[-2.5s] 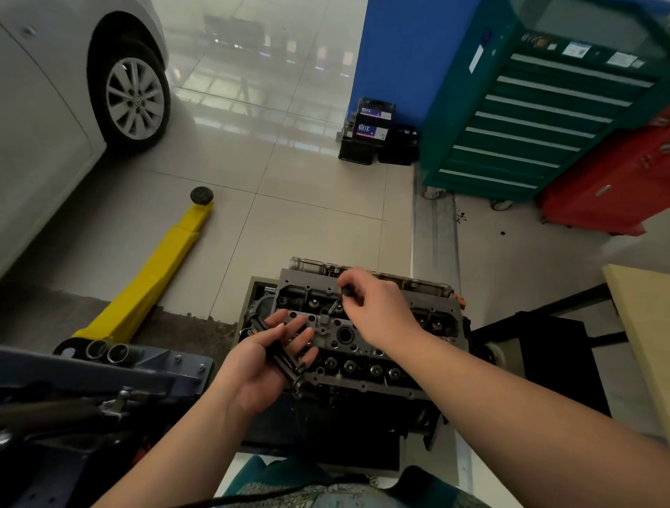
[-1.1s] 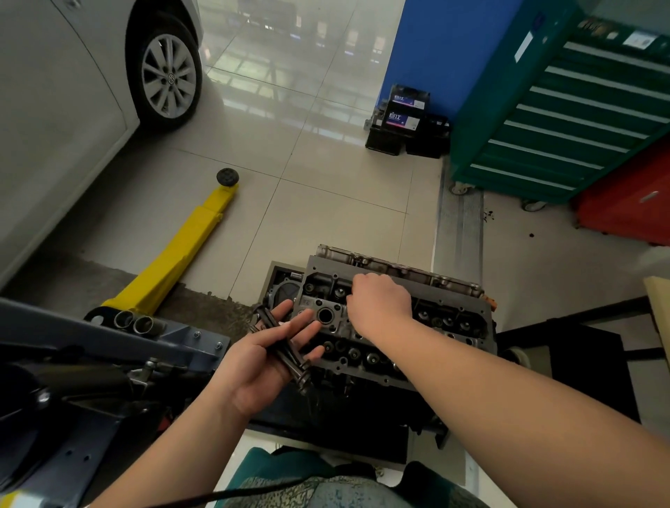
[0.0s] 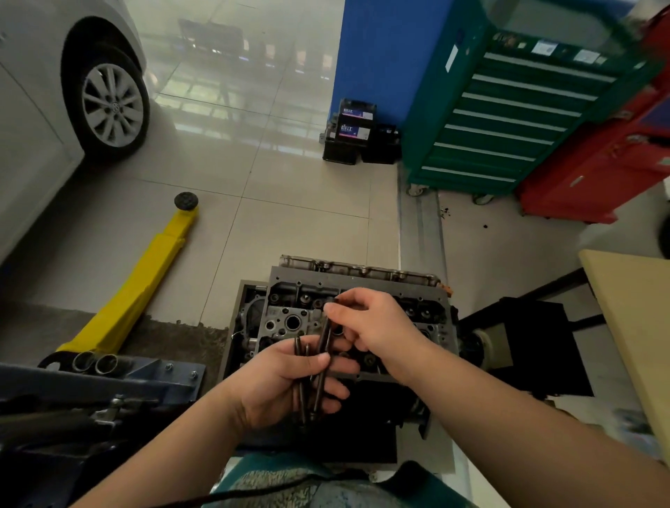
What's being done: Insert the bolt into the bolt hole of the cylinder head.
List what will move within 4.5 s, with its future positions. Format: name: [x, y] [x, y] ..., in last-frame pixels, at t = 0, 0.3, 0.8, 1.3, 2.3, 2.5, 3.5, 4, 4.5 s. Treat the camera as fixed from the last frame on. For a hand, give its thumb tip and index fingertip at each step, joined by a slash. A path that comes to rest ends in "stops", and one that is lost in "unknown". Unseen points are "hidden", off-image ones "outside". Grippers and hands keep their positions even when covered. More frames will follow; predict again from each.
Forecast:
bunch of long dark bolts: [303, 382] [297, 389] [255, 353] [252, 354] [282, 341] [316, 347] [265, 340] [263, 338] [330, 339]
long dark bolt: [323, 351] [346, 290] [322, 342] [312, 342] hidden hidden hidden hidden hidden
left hand: [333, 361]/[348, 349] [320, 361]/[331, 352] [256, 323]/[265, 316] [249, 328]/[257, 320] [279, 317]/[287, 308] [313, 319]/[326, 309] [260, 297]/[283, 309] [249, 302]/[277, 305] [319, 298]/[337, 308]
right hand: [327, 303]/[330, 304] [356, 266]/[355, 253] [325, 338]/[316, 332] [313, 344]/[306, 334] [300, 346]/[298, 353] [334, 353]/[332, 356] [370, 361]/[368, 348] [357, 352]/[357, 338] [350, 358]/[350, 352]

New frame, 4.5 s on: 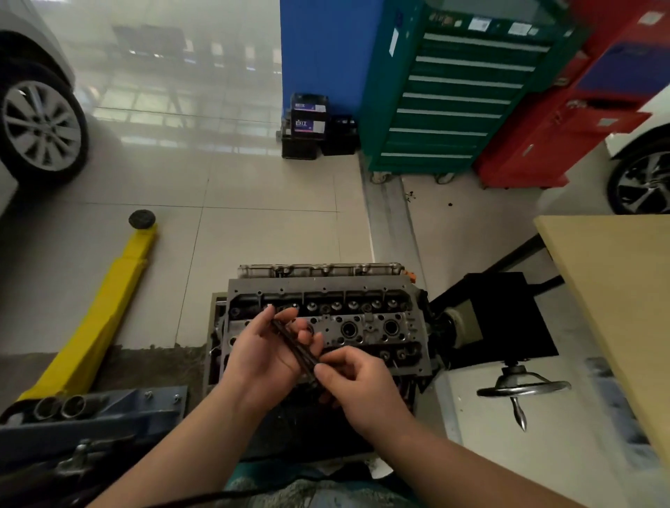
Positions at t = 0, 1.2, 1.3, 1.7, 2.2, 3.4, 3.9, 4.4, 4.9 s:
bunch of long dark bolts: [294, 347] [296, 338] [295, 339] [294, 337] [316, 338] hidden hidden hidden hidden
left hand: [278, 306]/[297, 314] [280, 309]/[296, 303] [278, 308]/[293, 303] [278, 307]/[293, 302] [300, 307]/[315, 304] [369, 365]/[356, 318] [369, 364]/[358, 314] [376, 361]/[363, 314] [554, 401]/[567, 411]
right hand: [315, 364]/[316, 356] [390, 364]/[383, 348] [385, 363]/[378, 348] [382, 363]/[373, 350] [361, 378]/[362, 339] [420, 364]/[414, 344] [426, 354]/[421, 337] [412, 348]/[409, 352] [537, 442]/[524, 428]

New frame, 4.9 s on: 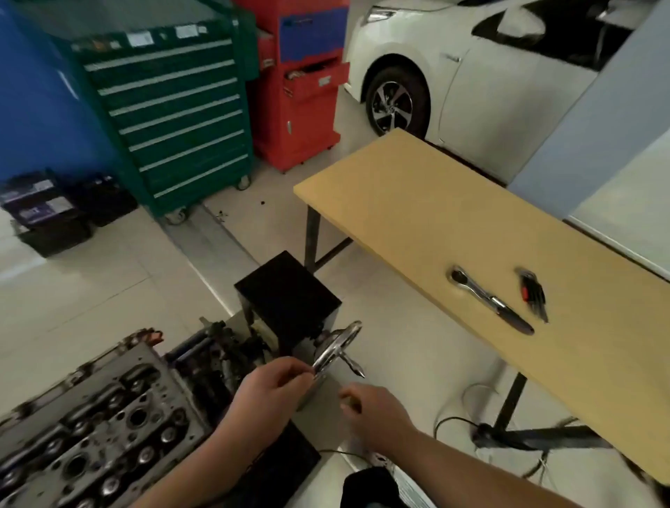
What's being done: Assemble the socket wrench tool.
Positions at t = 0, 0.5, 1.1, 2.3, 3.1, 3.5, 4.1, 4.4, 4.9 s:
ratchet wrench: [494, 303] [495, 302] [487, 305] [423, 243] outside outside outside outside outside
chrome extension bar: [479, 287] [479, 287] [480, 298] [373, 236] outside hidden hidden hidden hidden
long bit socket: [499, 304] [499, 304] [492, 308] [446, 237] outside outside outside hidden hidden
left hand: [307, 374]/[316, 377] [461, 312]/[459, 318] [473, 288]/[477, 287] [367, 194]/[374, 205] outside unknown
right hand: [342, 402]/[336, 393] [504, 305]/[508, 295] [500, 312]/[499, 305] [430, 240]/[432, 257] outside outside unknown

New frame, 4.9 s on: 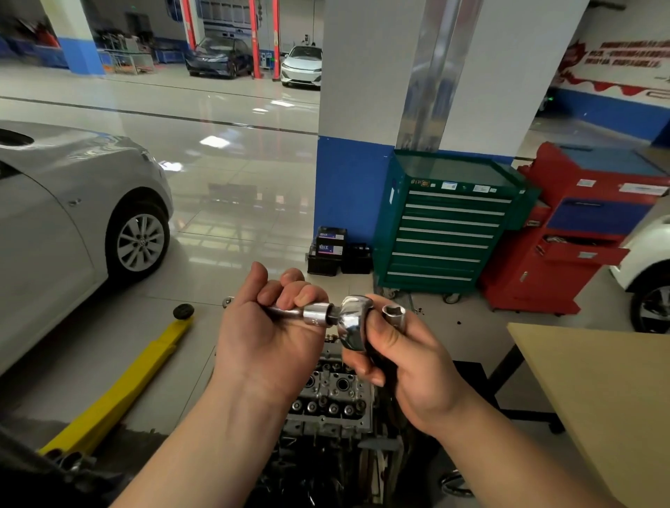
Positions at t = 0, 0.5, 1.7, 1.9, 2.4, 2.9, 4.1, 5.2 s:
ratchet wrench: [374, 372] [365, 412] [335, 351] [292, 368] [276, 378] [264, 385] [297, 382] [372, 284]
chrome extension bar: [283, 311] [276, 294] [310, 261] [297, 263] [310, 297] [305, 318] [294, 298] [353, 317]
long bit socket: [393, 319] [382, 365] [364, 332] [402, 284] [389, 271] [381, 297] [318, 284] [329, 327]
left hand: [265, 261]/[264, 297] [245, 239]/[264, 288] [325, 304]/[317, 260] [270, 299]/[282, 289] [255, 270]/[307, 294] [264, 293]/[304, 313] [281, 276]/[292, 296] [307, 347]/[306, 324]
right hand: [359, 311]/[344, 336] [374, 300]/[341, 331] [328, 336]/[324, 312] [382, 280]/[387, 284] [378, 276]/[365, 257] [365, 299]/[366, 298] [307, 349]/[311, 320] [358, 305]/[368, 307]

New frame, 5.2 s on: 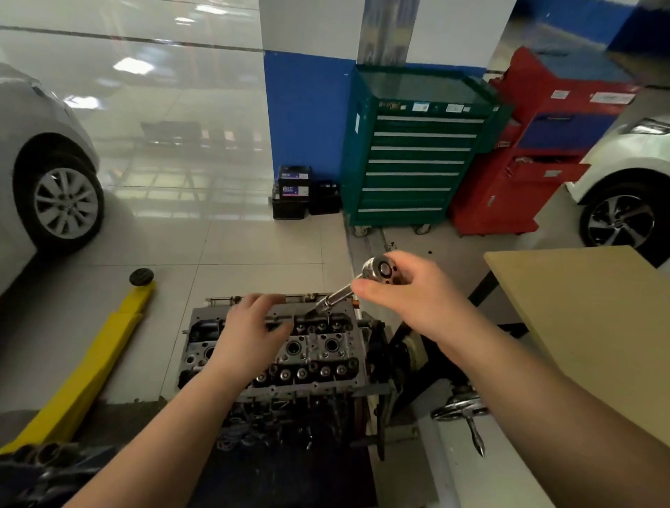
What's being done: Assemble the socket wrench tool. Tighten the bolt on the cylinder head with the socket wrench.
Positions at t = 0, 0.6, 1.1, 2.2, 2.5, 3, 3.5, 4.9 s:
ratchet wrench: [389, 274] [445, 312] [482, 274] [473, 310] [471, 321] stops
chrome extension bar: [347, 292] [378, 303] [340, 293] [342, 270] [346, 282] [358, 286] [366, 281] [366, 285]
long bit socket: [317, 309] hidden hidden [354, 297] [355, 300] stops
left hand: [290, 321]/[284, 293] [389, 303]/[379, 305] [352, 290]/[351, 309] [341, 247]/[347, 270] [350, 267]/[354, 280] [364, 263]/[364, 288] [358, 291]/[367, 293] [373, 306]/[375, 296]
right hand: [352, 279]/[361, 276] [401, 275]/[387, 292] [464, 274]/[460, 263] [400, 283]/[392, 273] [359, 286]/[351, 286] [369, 283]/[362, 269] [356, 278]/[365, 274] [357, 281]/[374, 281]

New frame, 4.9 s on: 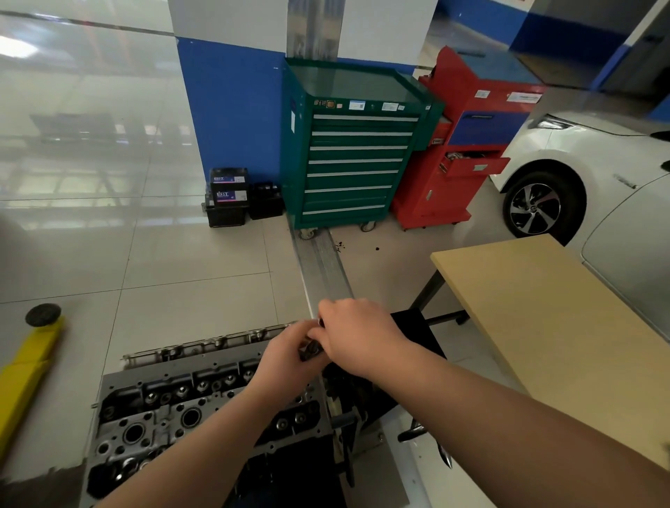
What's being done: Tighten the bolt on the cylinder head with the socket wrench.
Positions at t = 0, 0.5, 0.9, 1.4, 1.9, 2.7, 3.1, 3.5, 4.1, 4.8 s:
left hand: [329, 349]/[331, 337] [323, 348]/[326, 336] [314, 345]/[319, 340] [320, 339]/[330, 339] [313, 348]/[320, 337] [311, 345]/[324, 344] [303, 349]/[314, 351] [306, 344]/[311, 343] [306, 343]/[313, 343] [312, 344]/[319, 334]
right hand: [309, 326]/[328, 321] [301, 319]/[332, 319] [297, 329]/[325, 315] [302, 324]/[319, 316] [291, 335]/[309, 323] [309, 335]/[301, 309] [301, 337]/[296, 310] [306, 330]/[308, 311] [303, 333]/[299, 308] [299, 325]/[318, 321]

